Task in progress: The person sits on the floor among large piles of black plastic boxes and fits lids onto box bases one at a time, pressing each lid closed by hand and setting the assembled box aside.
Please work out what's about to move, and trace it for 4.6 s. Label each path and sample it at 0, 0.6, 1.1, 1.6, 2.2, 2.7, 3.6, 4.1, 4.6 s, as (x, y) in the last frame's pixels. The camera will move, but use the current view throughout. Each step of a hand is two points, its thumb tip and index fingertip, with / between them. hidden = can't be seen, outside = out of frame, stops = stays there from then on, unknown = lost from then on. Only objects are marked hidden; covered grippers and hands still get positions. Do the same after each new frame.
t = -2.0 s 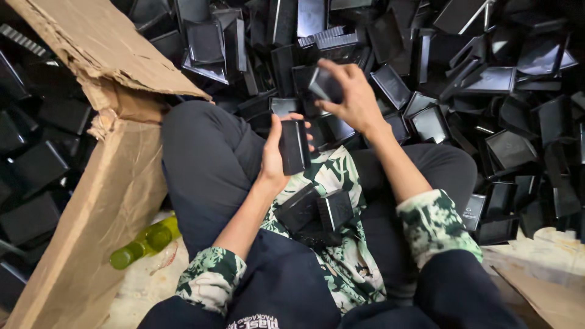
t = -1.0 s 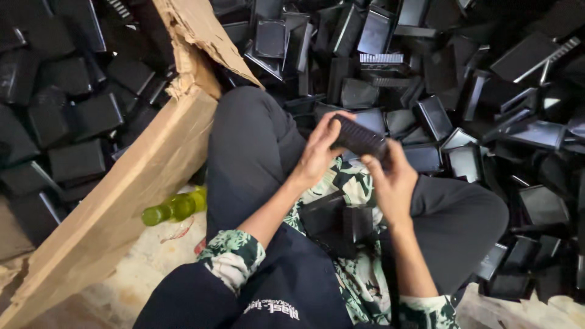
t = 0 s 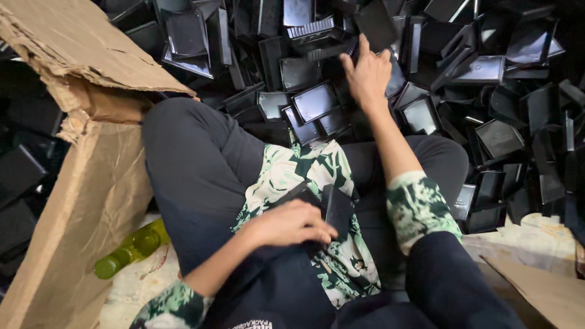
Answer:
black plastic box: (315, 233) (305, 244) (305, 244) (305, 244) (305, 244) (305, 244) (305, 244) (305, 244) (307, 255)
black plastic box: (294, 196) (294, 196) (294, 196) (294, 196) (294, 196) (294, 196) (294, 196) (294, 196) (296, 214)
black plastic box: (337, 210) (337, 210) (337, 210) (337, 210) (337, 210) (337, 210) (337, 210) (337, 210) (341, 232)
black plastic box: hidden (314, 95) (325, 117) (319, 105) (313, 124) (314, 133) (302, 122) (340, 133) (336, 222)
left hand: (325, 240)/(330, 236) (286, 95)/(301, 99) (301, 93)/(325, 101) (304, 93)/(313, 75) (299, 97)/(312, 95) (300, 101)/(317, 98) (276, 96)/(300, 94) (326, 137)/(321, 126) (300, 252)/(300, 199)
right hand: (345, 55)/(364, 31) (341, 107)/(356, 80) (328, 121)/(322, 108) (330, 120)/(342, 82) (311, 116)/(320, 86) (318, 128)/(325, 100) (315, 154)/(316, 120) (353, 146)/(362, 127) (338, 233)/(326, 189)

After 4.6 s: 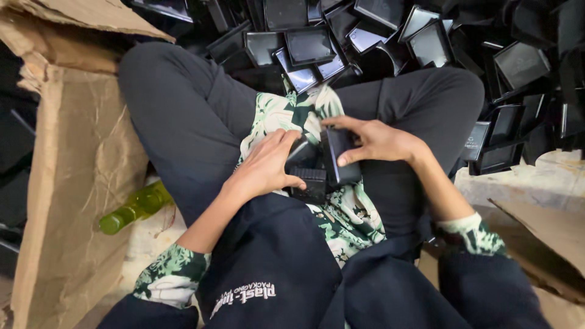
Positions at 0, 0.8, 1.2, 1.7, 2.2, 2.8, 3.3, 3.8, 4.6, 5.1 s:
black plastic box: (309, 185) (309, 191) (300, 195) (237, 227) hidden hidden hidden hidden hidden hidden
black plastic box: hidden hidden (263, 256) (263, 256) (263, 256) (268, 181) outside hidden hidden hidden
black plastic box: hidden hidden hidden hidden hidden hidden hidden hidden (311, 45) (321, 74)
left hand: (303, 186)/(300, 133) (306, 198)/(314, 157) (297, 203)/(299, 169) (252, 226)/(244, 181) (98, 175)/(72, 159) (250, 164)/(245, 142) (105, 173)/(67, 150) (222, 130)/(216, 97) (311, 63)/(301, 35) (316, 64)/(318, 36)
right hand: (341, 163)/(326, 122) (214, 161)/(257, 21) (312, 160)/(303, 143) (270, 197)/(274, 165) (236, 167)/(222, 140) (288, 159)/(280, 138) (298, 87)/(294, 73) unknown

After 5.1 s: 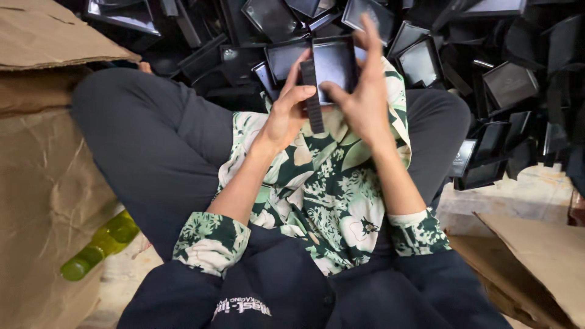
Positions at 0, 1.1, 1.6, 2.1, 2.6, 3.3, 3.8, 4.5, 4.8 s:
black plastic box: (312, 96) (265, 68) (274, 75) (273, 75) (268, 87) (294, 196) stops
black plastic lid: (335, 69) (269, 38) (279, 72) (277, 73) (272, 85) hidden hidden hidden hidden
black plastic lid: hidden hidden hidden hidden hidden (294, 59) (289, 60) (276, 95) (265, 112)
left hand: (306, 89)/(309, 55) (245, 46)/(262, 33) (257, 42)/(270, 39) (250, 55)/(277, 48) (237, 57)/(263, 57) (284, 136)/(277, 119) (238, 73)/(251, 63) (222, 72)/(259, 71) (231, 78)/(261, 78)
right hand: (329, 86)/(359, 27) (268, 61)/(291, 45) (274, 84)/(278, 50) (274, 98)/(281, 51) (267, 121)/(271, 76) (293, 109)/(299, 102) (293, 79)/(288, 51) (268, 111)/(283, 64) (266, 114)/(269, 80)

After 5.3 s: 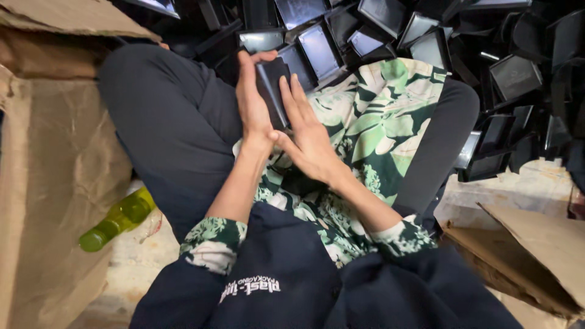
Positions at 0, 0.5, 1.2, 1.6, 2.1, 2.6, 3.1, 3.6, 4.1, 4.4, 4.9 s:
black plastic box: (274, 92) (284, 92) (281, 105) (280, 99) (276, 96) (306, 86) (305, 184) stops
black plastic lid: (277, 91) (289, 89) (302, 91) (284, 98) (278, 94) hidden hidden hidden hidden hidden hidden
black plastic box: hidden hidden hidden hidden hidden hidden (301, 4) (309, 4) (305, 10) (305, 37) (290, 23)
black plastic lid: hidden hidden hidden hidden hidden hidden (375, 1) (368, 11) (323, 7) (310, 35) (295, 20)
left hand: (242, 61)/(267, 63) (252, 66)/(275, 53) (241, 63)/(288, 60) (244, 63)/(279, 64) (239, 63)/(272, 59) (272, 71)/(282, 67) (321, 125)/(326, 113) (293, 23)/outside outside outside outside
right hand: (268, 130)/(282, 76) (307, 101)/(300, 87) (298, 99)/(312, 68) (278, 110)/(287, 73) (273, 123)/(280, 79) (322, 103)/(326, 88) (358, 24)/outside (360, 44)/outside (318, 18)/outside (307, 26)/outside (301, 62)/(313, 14)

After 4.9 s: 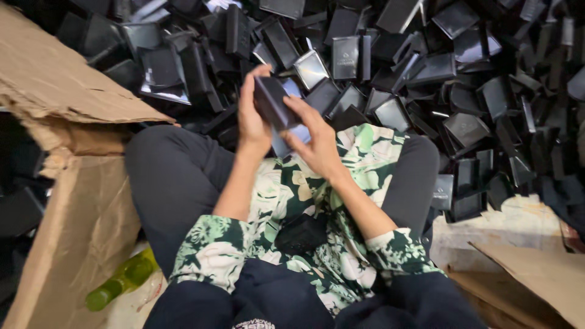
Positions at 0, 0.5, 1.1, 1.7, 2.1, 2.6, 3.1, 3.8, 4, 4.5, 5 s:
black plastic box: (276, 102) (300, 123) (304, 210) stops
black plastic box: hidden hidden hidden (270, 131) (276, 135) (269, 131) (270, 123) (267, 139) (278, 137) (292, 143) (288, 142)
black plastic lid: hidden hidden hidden (311, 70) (289, 109) (273, 129) (273, 123) hidden hidden hidden hidden
left hand: (246, 78)/(265, 69) (288, 107)/(289, 108) (248, 99)/(242, 89) (257, 98)/(266, 100) (262, 104)/(275, 104) (249, 109)/(266, 111) (250, 113)/(270, 109) (279, 132)/(275, 125) (284, 134)/(282, 113) (288, 129)/(284, 98) (277, 117)/(284, 106)
right hand: (286, 130)/(293, 95) (323, 108)/(313, 105) (272, 76)/(277, 70) (308, 85)/(317, 67) (288, 115)/(292, 101) (271, 139)/(274, 113) (270, 137)/(272, 109) (273, 155)/(273, 141) (276, 156)/(281, 129) (296, 135)/(300, 112) (288, 137)/(300, 111)

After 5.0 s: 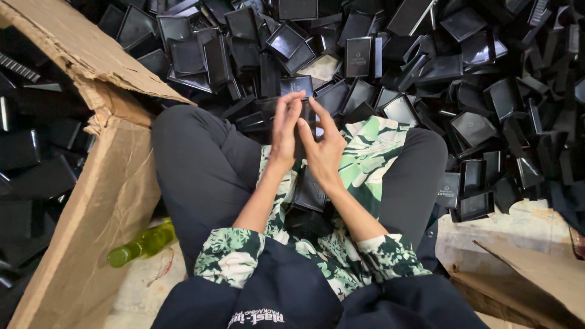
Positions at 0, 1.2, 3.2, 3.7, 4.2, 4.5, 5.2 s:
black plastic box: (303, 128) (287, 123) (310, 190) stops
black plastic lid with logo: hidden hidden (303, 78) (302, 92) (302, 92) (302, 92) hidden
bunch of black plastic box parts: hidden hidden hidden hidden (465, 70) (372, 86) (306, 136)
left hand: (294, 103)/(300, 95) (265, 99)/(282, 95) (327, 161)/(331, 161) (330, 164)/(335, 163) (329, 161)/(333, 161) (323, 148)/(326, 149) (288, 114)/(307, 114)
right hand: (303, 122)/(315, 98) (289, 145)/(297, 113) (343, 75)/(338, 60) unknown

